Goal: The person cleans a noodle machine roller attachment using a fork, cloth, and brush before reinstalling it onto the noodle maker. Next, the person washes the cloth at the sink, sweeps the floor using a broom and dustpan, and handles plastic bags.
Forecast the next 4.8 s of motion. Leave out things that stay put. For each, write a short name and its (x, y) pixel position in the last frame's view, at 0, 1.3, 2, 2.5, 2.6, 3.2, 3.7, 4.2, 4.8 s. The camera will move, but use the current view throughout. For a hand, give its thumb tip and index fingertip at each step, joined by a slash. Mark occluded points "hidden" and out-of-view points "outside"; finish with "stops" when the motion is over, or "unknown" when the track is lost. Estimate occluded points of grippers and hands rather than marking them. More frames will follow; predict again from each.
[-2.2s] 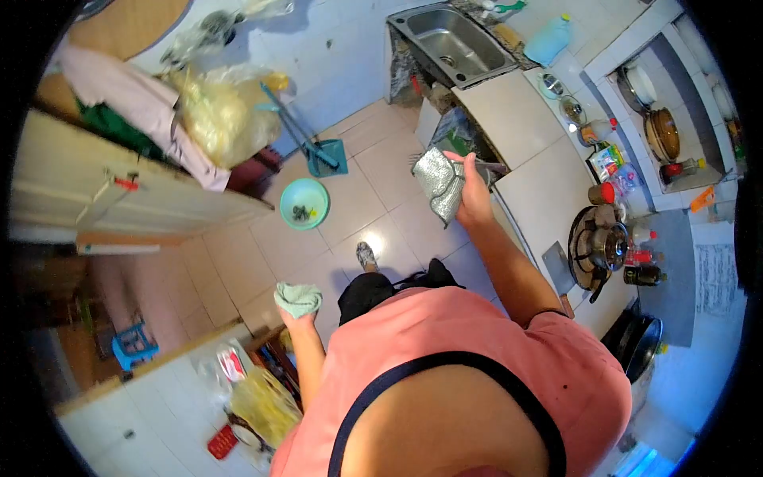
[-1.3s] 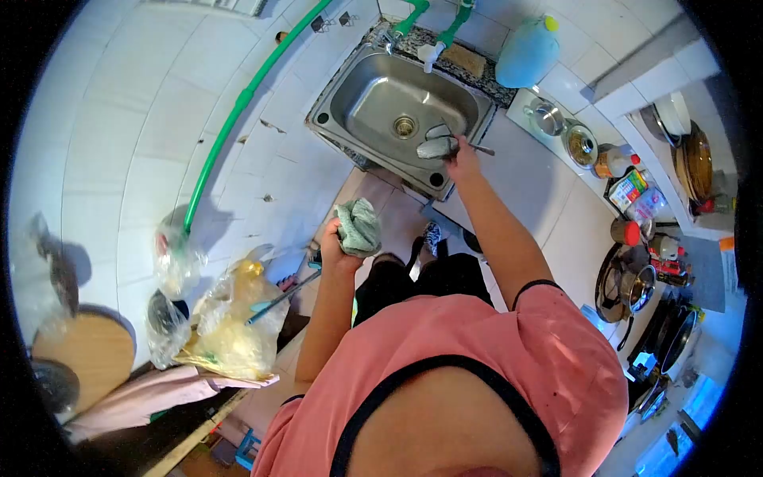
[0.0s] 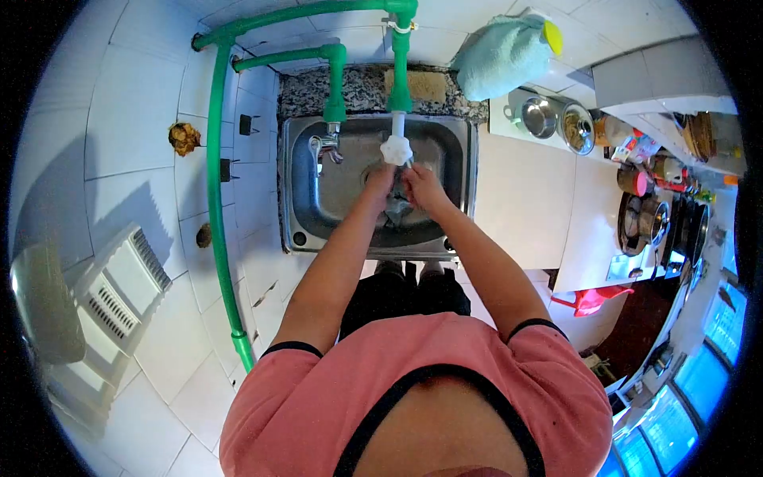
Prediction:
light green cloth: (395, 194) (419, 164) (388, 181) (403, 151) (407, 154) (409, 152) (427, 167) (399, 156) (412, 163)
metal fork: (408, 167) (407, 148) (431, 172) hidden hidden hidden hidden hidden (535, 137)
left hand: (397, 156)/(400, 159) (410, 158)/(407, 158) (395, 157)/(393, 155) (396, 152)/(403, 148) (397, 148)/(404, 147) (395, 138)/(402, 147) (411, 157)/(415, 157) (378, 148)/(382, 149) (404, 156)/(398, 148)
right hand: (412, 169)/(409, 174) (408, 180)/(407, 191) (437, 185)/(440, 186) (385, 154)/(383, 160) (382, 149)/(378, 156) (392, 164)/(385, 161) (410, 182)/(407, 187) (387, 167)/(386, 170) (515, 164)/(517, 155)

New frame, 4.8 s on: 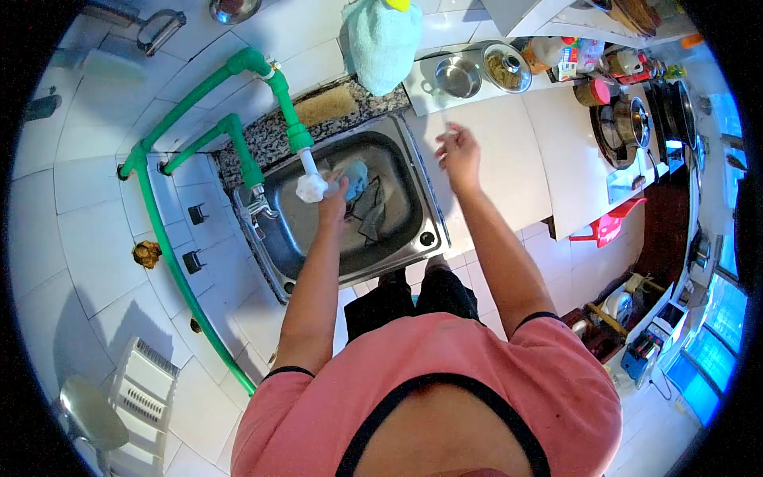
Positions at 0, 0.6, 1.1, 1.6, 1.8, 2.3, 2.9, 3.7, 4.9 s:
light green cloth: (354, 180) (349, 192) (349, 194) (348, 196) (339, 184) (351, 187) (344, 184) (337, 181) hidden
left hand: (343, 178)/(336, 173) (327, 187)/(332, 181) (325, 184)/(342, 181) (323, 179)/(339, 178) (319, 179)/(327, 174) (320, 181)/(319, 176) (338, 182)/(352, 182) (323, 174)/(340, 168) (333, 188)/(347, 189)
right hand: (445, 138)/(445, 128) (374, 177)/(366, 185) (332, 200)/(340, 192) (351, 168)/(355, 162) (359, 181)/(365, 168) (365, 173)/(360, 173) (337, 190)/(340, 176) (318, 201)/(325, 191) (319, 206)/(305, 195)

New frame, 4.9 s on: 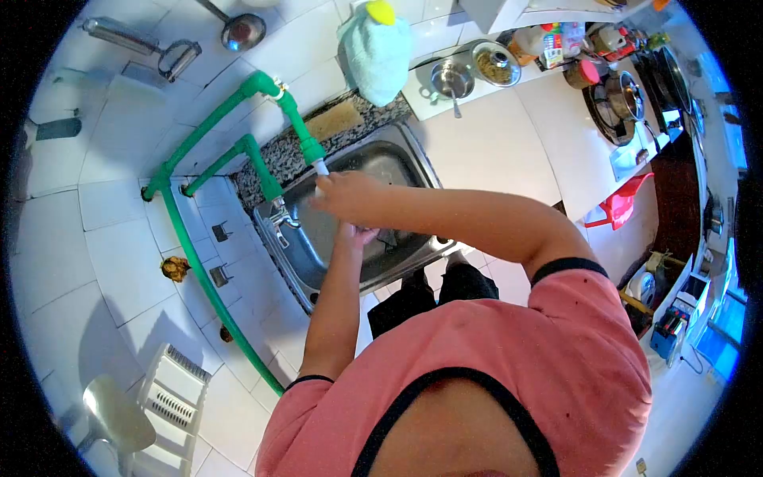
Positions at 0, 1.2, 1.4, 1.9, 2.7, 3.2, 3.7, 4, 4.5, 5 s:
light green cloth: hidden (357, 205) (385, 212) (450, 229) (530, 253) (561, 293) (503, 237) (490, 213) (464, 144) (503, 199)
left hand: (348, 195)/(362, 196) (392, 220)/(386, 210) (403, 203)/(401, 194) (381, 190)/(378, 175) (526, 266)/(510, 237) (540, 294)/(529, 283) (483, 236)/(471, 226) (507, 223)/(504, 200) (457, 139)/(453, 121) (492, 207)/(493, 188)
right hand: (337, 210)/(323, 201) (405, 212)/(373, 200) (388, 199)/(375, 193) (391, 203)/(394, 201) (557, 240)/(551, 235) (588, 290)/(583, 289) (534, 216)/(537, 209) (510, 218)/(512, 198) (463, 133)/(467, 113) (512, 223)/(508, 204)

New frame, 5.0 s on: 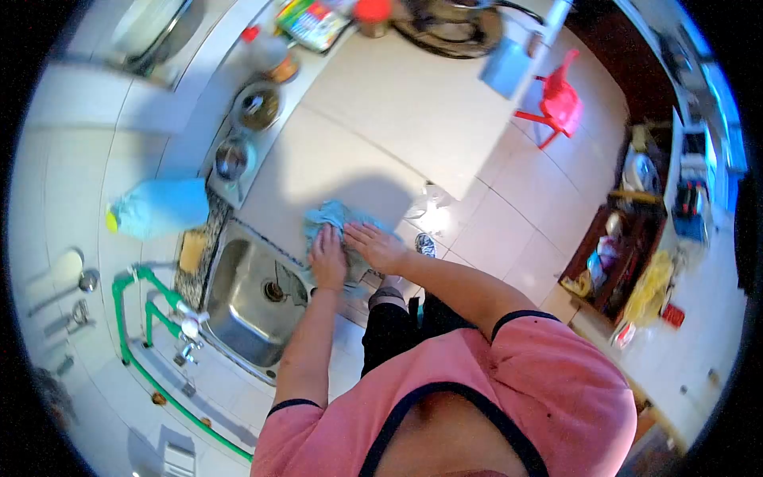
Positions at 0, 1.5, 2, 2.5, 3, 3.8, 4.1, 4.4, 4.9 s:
blue broom: hidden (448, 407) (453, 405) (540, 383) (633, 277) (679, 198) (647, 107) (622, 70) (623, 66)
teal long-handled dustpan: hidden (463, 390) (470, 378) (552, 345) (613, 239) (666, 126) (652, 52) (643, 23) (632, 8)
left hand: (338, 247)/(327, 228) (528, 359)/(535, 348) (528, 383)/(533, 377) (544, 384)/(549, 389) (615, 262)/(613, 255) (668, 123)/(665, 121) (656, 59)/(653, 57) (650, 31)/(645, 27) (646, 14)/(640, 11)
right hand: (363, 253)/(347, 237) (438, 428)/(438, 418) (444, 428)/(443, 416) (543, 386)/(541, 380) (628, 299)/(626, 302) (679, 231)/(675, 228) (654, 136)/(650, 130) (634, 97)/(628, 89) (634, 85)/(628, 81)

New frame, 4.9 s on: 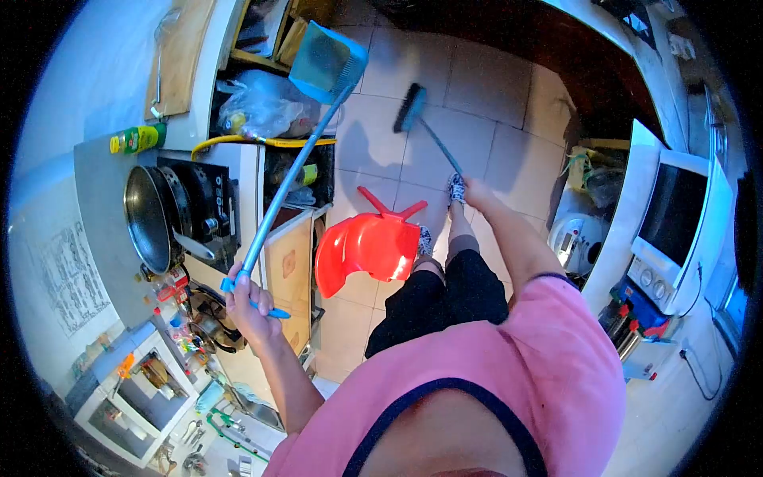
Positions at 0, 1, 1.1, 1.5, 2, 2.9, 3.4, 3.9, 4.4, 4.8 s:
blue broom: (444, 150) (374, 42) (397, 42) (479, 176) (551, 99) (501, 195) (496, 245) (512, 306) (476, 322) (491, 281)
teal long-handled dustpan: (327, 64) outside outside (404, 15) (517, 75) (551, 114) (544, 160) (531, 203) (532, 223) (529, 225)
left hand: (239, 277)/(238, 264) (157, 113)/(162, 112) (179, 94)/(182, 91) (275, 42)/(280, 37) (407, 37)/(411, 35) (518, 46)/(521, 48) (540, 90)/(542, 91) (538, 176)/(540, 172) (546, 202)/(550, 201) (558, 203)/(560, 203)
right hand: (466, 192)/(461, 179) (398, 67)/(394, 63) (423, 80)/(420, 71) (460, 230)/(471, 218) (535, 141)/(540, 131) (471, 240)/(482, 230) (459, 301)/(469, 287) (487, 348)/(495, 335) (438, 326)/(436, 327) (462, 266)/(466, 276)

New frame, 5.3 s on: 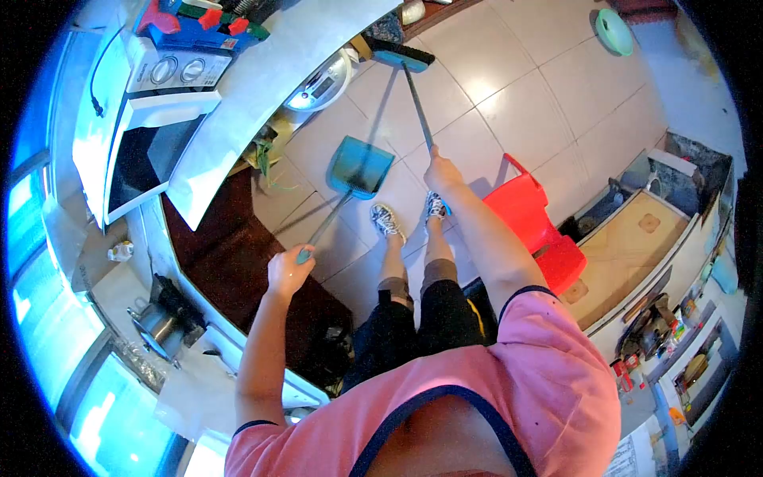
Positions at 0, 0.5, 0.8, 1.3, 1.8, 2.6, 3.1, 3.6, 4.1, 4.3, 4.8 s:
blue broom: (421, 117) (437, 123) (408, 88) (432, 138) (442, 160) (402, 226) (400, 193) (442, 198) (378, 257) (396, 240) (524, 129)
teal long-handled dustpan: (360, 168) (367, 166) (373, 164) (364, 169) (359, 173) (351, 180) (322, 203) (317, 210) (322, 213) (329, 205) (349, 196)
left hand: (311, 259)/(309, 248) (314, 260)/(314, 250) (318, 256)/(318, 245) (317, 258)/(316, 248) (313, 264)/(313, 253) (313, 247)/(312, 239) (297, 278)/(294, 269) (289, 302)/(287, 291) (286, 296)/(284, 286) (283, 297)/(282, 286) (288, 285)/(288, 280)
right hand: (436, 171)/(440, 147) (449, 189)/(455, 165) (421, 129)/(424, 118) (474, 200)/(467, 174) (496, 228)/(491, 201) (449, 290)/(449, 266) (425, 251)/(429, 230) (470, 277)/(474, 251) (406, 297)/(403, 275) (442, 298)/(436, 277) (514, 164)/(518, 160)

